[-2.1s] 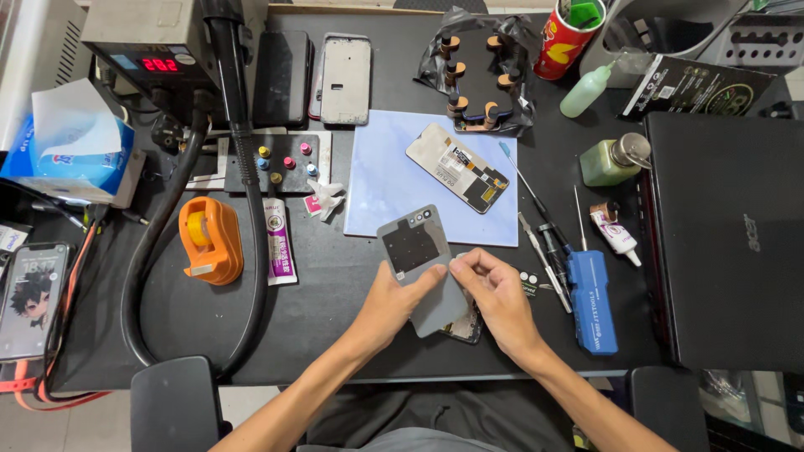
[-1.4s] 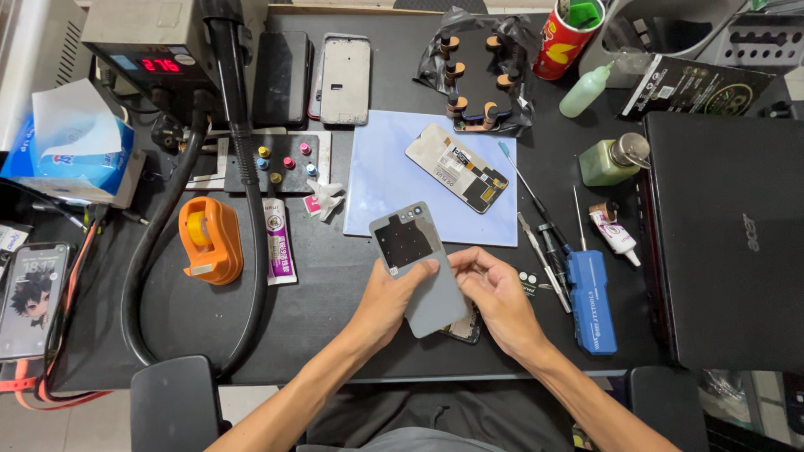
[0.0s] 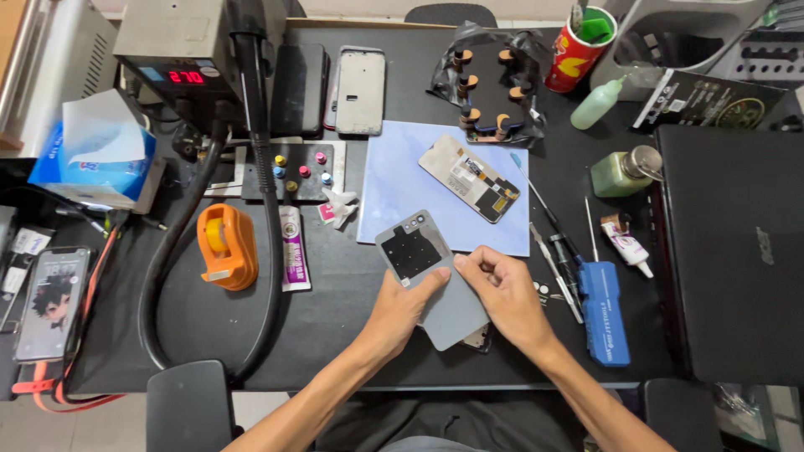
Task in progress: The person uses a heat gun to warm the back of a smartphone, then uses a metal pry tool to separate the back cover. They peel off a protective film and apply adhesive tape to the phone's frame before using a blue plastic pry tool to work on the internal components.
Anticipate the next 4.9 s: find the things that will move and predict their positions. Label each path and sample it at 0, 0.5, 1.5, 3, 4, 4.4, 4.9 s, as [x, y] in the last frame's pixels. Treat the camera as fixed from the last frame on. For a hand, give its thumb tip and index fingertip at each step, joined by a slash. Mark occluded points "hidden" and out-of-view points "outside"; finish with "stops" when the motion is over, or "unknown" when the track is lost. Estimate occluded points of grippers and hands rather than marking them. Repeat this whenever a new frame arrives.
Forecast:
left hand: [445, 273]/[446, 265] [452, 283]/[448, 270] [447, 273]/[449, 264] [441, 280]/[443, 273] [449, 290]/[452, 286] [445, 283]/[448, 282] [434, 264]/[439, 258]
right hand: [462, 262]/[462, 281] [468, 274]/[461, 277] [464, 265]/[460, 277] [476, 261]/[483, 260] [470, 291]/[481, 281] [484, 275]/[497, 272] [477, 270]/[468, 260]

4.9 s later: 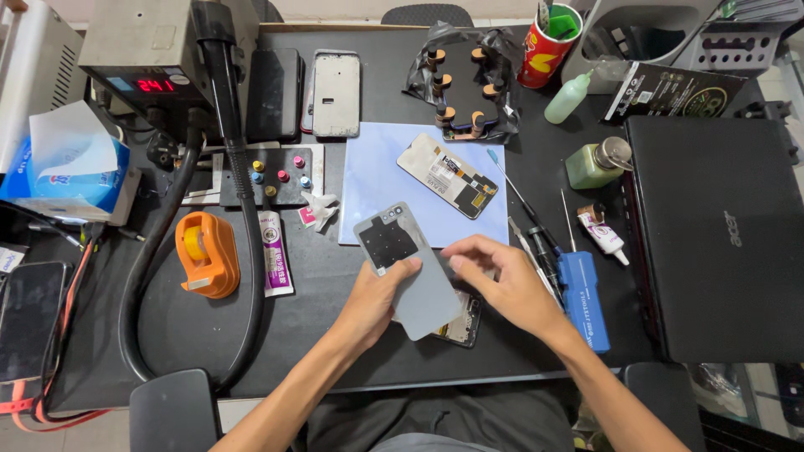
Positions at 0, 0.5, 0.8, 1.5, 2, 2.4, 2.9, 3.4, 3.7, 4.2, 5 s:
gray phone back cover: [408, 270] [416, 280] [409, 273] [411, 279] [415, 279] [409, 275] [416, 280] [412, 277] [421, 284] [419, 282] [405, 273]
left hand: [414, 262]/[420, 256] [425, 273]/[425, 265] [416, 265]/[421, 266] [417, 268]/[421, 264] [420, 269]/[425, 269] [412, 263]/[419, 262] [423, 270]/[427, 271] [418, 266]/[421, 265] [430, 277]/[431, 271] [427, 274]/[433, 275] [409, 261]/[412, 256]
right hand: [456, 265]/[448, 256] [447, 264]/[448, 284] [443, 271]/[432, 274] [446, 274]/[441, 283] [443, 267]/[438, 281] [444, 276]/[433, 276] [443, 266]/[442, 282] [445, 271]/[437, 275] [447, 260]/[449, 284] [447, 274]/[450, 283] [446, 274]/[439, 281]

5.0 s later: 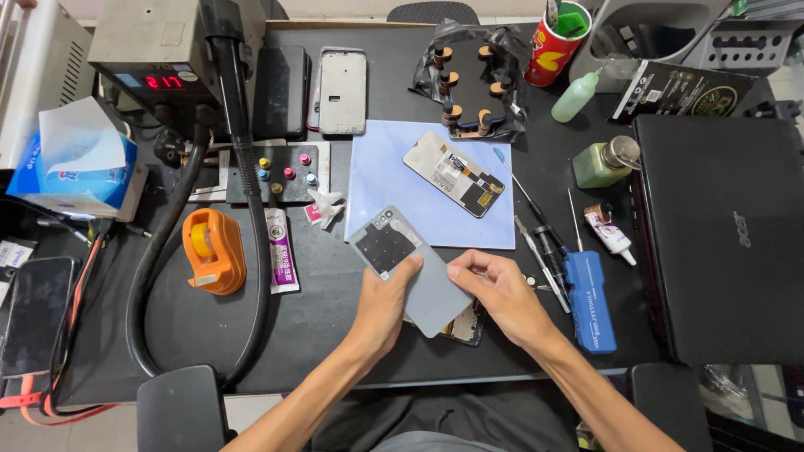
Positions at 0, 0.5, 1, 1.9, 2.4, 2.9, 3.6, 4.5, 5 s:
gray phone back cover: [411, 271] [422, 279] [427, 283] [396, 265] [388, 275] [390, 281] stops
blue glue remover tool with metal rod: [589, 300] [589, 300] [583, 305] [543, 316] [514, 311] [508, 312] stops
left hand: [415, 259]/[417, 255] [428, 268]/[430, 266] [441, 282]/[445, 271] [405, 266]/[408, 261] [399, 278]/[403, 271] [402, 283]/[406, 277] stops
right hand: [452, 272]/[444, 279] [461, 255]/[453, 280] [561, 255]/[574, 254] [536, 318]/[513, 281] [498, 328]/[511, 287] [493, 327]/[507, 290] [492, 333]/[505, 295] stops

